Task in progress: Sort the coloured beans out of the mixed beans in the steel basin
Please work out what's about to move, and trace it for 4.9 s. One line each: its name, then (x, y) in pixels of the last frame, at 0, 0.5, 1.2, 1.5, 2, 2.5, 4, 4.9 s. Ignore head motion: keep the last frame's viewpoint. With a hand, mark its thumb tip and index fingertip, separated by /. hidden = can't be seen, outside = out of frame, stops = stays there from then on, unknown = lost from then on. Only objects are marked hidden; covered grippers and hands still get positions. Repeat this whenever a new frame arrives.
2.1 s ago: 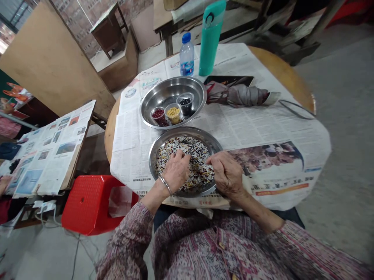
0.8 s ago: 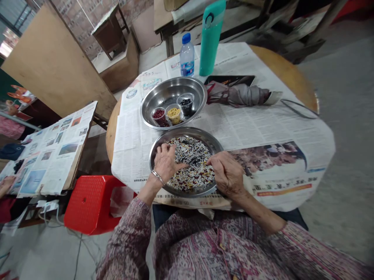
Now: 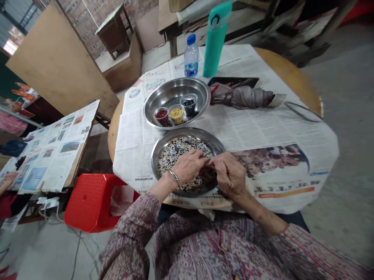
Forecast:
left hand: (200, 164)/(204, 166) (178, 179)/(178, 167) (187, 165)/(189, 166) (177, 172)/(181, 173) (168, 173)/(172, 172) stops
right hand: (218, 160)/(211, 168) (217, 161)/(211, 168) (217, 160)/(210, 168) (216, 161)/(210, 168) (192, 178)/(191, 179) (183, 163)/(180, 164) (178, 153)/(174, 155) (183, 150)/(179, 151)

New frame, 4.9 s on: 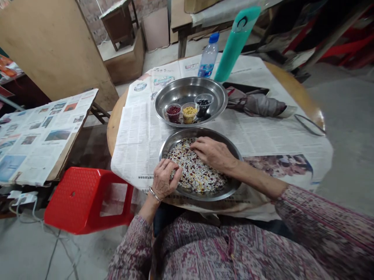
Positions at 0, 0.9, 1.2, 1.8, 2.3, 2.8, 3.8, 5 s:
left hand: (180, 169)/(181, 171) (180, 169)/(179, 172) (181, 169)/(180, 172) (181, 169)/(180, 172) (177, 167)/(178, 166) (177, 168)/(176, 165) (177, 167)/(177, 166) (177, 167)/(179, 168)
right hand: (194, 149)/(188, 150) (201, 152)/(197, 148) (194, 171)/(191, 172) (195, 154)/(189, 153) (169, 155)/(170, 148) (196, 169)/(195, 169) (197, 161)/(190, 162) (193, 154)/(189, 150)

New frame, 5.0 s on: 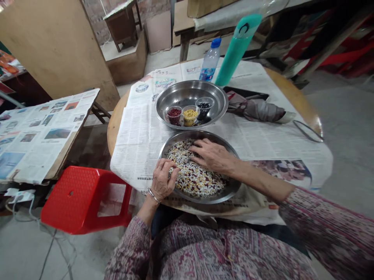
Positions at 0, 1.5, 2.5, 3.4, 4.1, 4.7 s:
left hand: (177, 169)/(178, 170) (179, 171)/(180, 173) (176, 171)/(176, 165) (186, 181)/(182, 160) (189, 176)/(197, 166) (185, 178)/(187, 177)
right hand: (192, 157)/(189, 152) (201, 181)/(197, 184) (183, 186)/(177, 188) (215, 169)/(207, 161) (199, 174)/(188, 171) (200, 174)/(192, 176)

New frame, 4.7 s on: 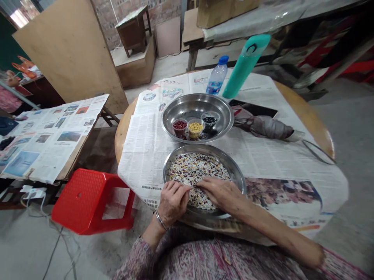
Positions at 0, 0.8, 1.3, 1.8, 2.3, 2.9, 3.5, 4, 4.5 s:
left hand: (188, 191)/(191, 190) (181, 191)/(186, 188) (178, 190)/(183, 189) (181, 190)/(185, 191) (182, 189)/(186, 191) (181, 189)/(185, 184) (178, 189)/(184, 183) stops
right hand: (204, 187)/(196, 188) (192, 190)/(185, 191) (184, 171)/(181, 169) (193, 189)/(186, 178) (216, 184)/(214, 187) (200, 176)/(196, 169) (192, 200)/(188, 202) (179, 179)/(176, 173) (202, 167)/(200, 168)

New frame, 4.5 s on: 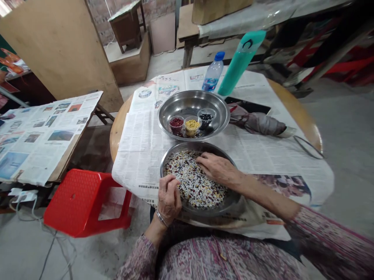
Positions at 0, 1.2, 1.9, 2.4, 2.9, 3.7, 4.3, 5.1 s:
left hand: (175, 187)/(181, 183) (176, 188)/(182, 182) (175, 186)/(181, 183) (192, 196)/(184, 172) (200, 177)/(204, 171) (188, 168)/(191, 168) (208, 174)/(213, 175) (200, 169)/(205, 161)
right hand: (199, 164)/(197, 166) (184, 175)/(176, 176) (192, 174)/(187, 168) (219, 183)/(215, 184) (231, 184)/(220, 178) (232, 183)/(223, 174) stops

